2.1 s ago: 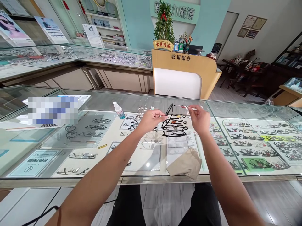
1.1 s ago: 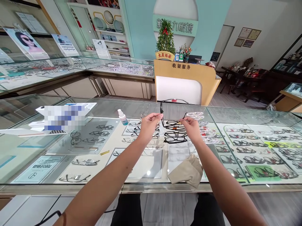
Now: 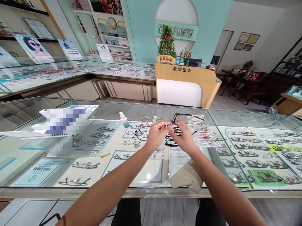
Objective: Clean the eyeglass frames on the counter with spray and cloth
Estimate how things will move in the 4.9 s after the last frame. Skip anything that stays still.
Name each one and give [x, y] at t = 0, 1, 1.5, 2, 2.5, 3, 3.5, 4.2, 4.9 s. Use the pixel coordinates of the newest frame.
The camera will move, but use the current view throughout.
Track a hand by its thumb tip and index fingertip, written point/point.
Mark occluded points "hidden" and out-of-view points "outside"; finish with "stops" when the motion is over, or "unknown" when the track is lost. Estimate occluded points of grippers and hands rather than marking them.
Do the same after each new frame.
black eyeglasses with red temple accents: [175, 121] [183, 118] [185, 117] [181, 119] [175, 124] [171, 127] [180, 120] [184, 119] [185, 118]
small white spray bottle: [124, 121] [122, 118] [139, 119] [161, 120] [160, 123] [163, 127] [167, 128] [130, 115] [129, 117]
left hand: [175, 126]/[172, 126] [130, 116]/[121, 112] unknown
right hand: [170, 131]/[169, 124] [180, 123]/[177, 122] [184, 121]/[178, 122] [181, 121]/[174, 123] [175, 126]/[169, 131] [172, 129]/[167, 135] [181, 121]/[174, 123] [186, 118]/[179, 119] [187, 118]/[179, 119]

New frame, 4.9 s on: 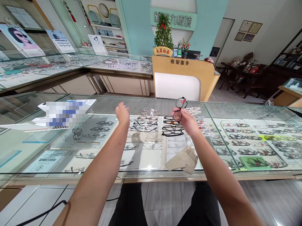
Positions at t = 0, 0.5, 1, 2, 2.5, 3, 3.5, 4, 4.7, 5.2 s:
black eyeglasses with red temple accents: [179, 109] [188, 105] [186, 105] [184, 106] [185, 106] [180, 109] [172, 115] [168, 117] stops
beige cleaning cloth: [183, 161] [183, 161] [183, 157] [182, 153] [175, 138] [166, 124] [159, 113] [161, 117] [164, 118] [167, 116]
right hand: [180, 109]/[174, 111] [189, 104]/[181, 105] [187, 105]/[179, 106] [185, 106]/[179, 107] [186, 105]/[179, 107] [182, 110]/[174, 113] [173, 116]/[166, 121] [168, 120]/[166, 128] [168, 120]/[165, 128] [167, 122]/[163, 128]

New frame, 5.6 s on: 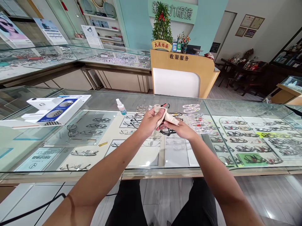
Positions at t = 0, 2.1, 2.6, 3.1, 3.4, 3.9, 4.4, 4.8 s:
beige cleaning cloth: [164, 116] [162, 111] [163, 112] [164, 112] [163, 108] stops
left hand: [165, 109]/[164, 116] [164, 108]/[160, 107] [165, 109]/[162, 108] [162, 106]/[161, 109] [165, 110]/[162, 107] [162, 107]/[159, 110] [162, 107]/[161, 109] [165, 111]/[163, 109]

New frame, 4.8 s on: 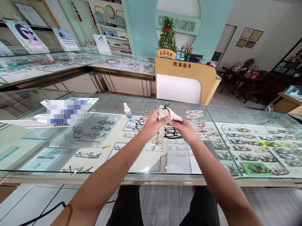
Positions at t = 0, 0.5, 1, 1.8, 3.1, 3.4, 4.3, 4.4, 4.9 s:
black eyeglasses with red temple accents: [168, 116] [170, 118] [178, 112] [175, 114] [173, 113] [175, 114] [174, 113] [174, 114] [192, 105]
beige cleaning cloth: [168, 114] [164, 114] [169, 123] [177, 126] [174, 124] [171, 125] [173, 123] [172, 124] [167, 116]
left hand: [172, 116]/[168, 114] [160, 105]/[163, 113] [173, 116]/[166, 126] [178, 125]/[176, 123] [177, 121]/[173, 120] [175, 119]/[170, 124] [179, 123]/[175, 120] [177, 121]/[174, 121] [170, 114]/[167, 122]
right hand: [168, 122]/[168, 123] [172, 119]/[171, 120] [180, 112]/[178, 113] [178, 113]/[175, 116] [175, 115]/[174, 114] [174, 116]/[174, 118] [176, 115]/[175, 116] [174, 116]/[173, 117] [194, 106]/[193, 106]

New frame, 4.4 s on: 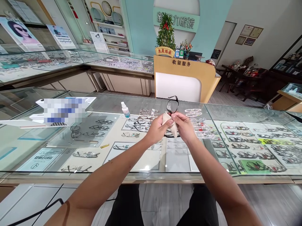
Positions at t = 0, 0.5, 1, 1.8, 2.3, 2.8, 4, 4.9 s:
black eyeglasses with red temple accents: [172, 113] [190, 103] [195, 102] [174, 116] [174, 120] [166, 106] [173, 95] [171, 70]
beige cleaning cloth: [170, 123] [165, 115] [180, 156] [181, 162] stops
left hand: [175, 120]/[172, 120] [167, 113]/[165, 121] [189, 151]/[187, 155] [173, 125]/[167, 104] [175, 125]/[169, 111] [163, 111]/[152, 102] [155, 95]/[154, 92] [162, 78]/[150, 68]
right hand: [172, 115]/[171, 116] [192, 104]/[191, 105] [198, 102]/[195, 104] [179, 119]/[181, 123] [179, 118]/[179, 124] [187, 107]/[186, 106] [190, 98]/[189, 97] [181, 80]/[189, 72]

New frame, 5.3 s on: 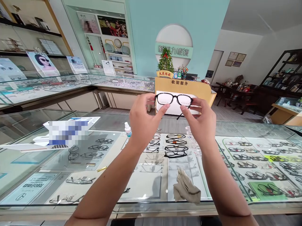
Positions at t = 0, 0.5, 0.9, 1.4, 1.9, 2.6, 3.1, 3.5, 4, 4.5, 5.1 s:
black eyeglasses with red temple accents: [174, 99] [174, 101] [174, 101] [173, 99] [174, 100] [173, 100] [173, 100] [173, 100] [171, 100] [169, 114] [169, 127]
left hand: [168, 105]/[157, 97] [169, 107]/[157, 100] [169, 106]/[157, 99] [167, 106]/[154, 95] [169, 107]/[156, 96] [169, 107]/[155, 96] [170, 106]/[156, 97] [169, 105]/[155, 97] [169, 106]/[151, 96] [166, 120]/[151, 112] [166, 132]/[155, 124]
right hand: [182, 106]/[190, 100] [181, 107]/[188, 102] [181, 107]/[188, 103] [181, 107]/[188, 98] [182, 108]/[188, 97] [183, 108]/[190, 98] [182, 109]/[191, 99] [182, 108]/[190, 100] [181, 108]/[186, 100] [190, 118]/[188, 110] [183, 127]/[180, 124]

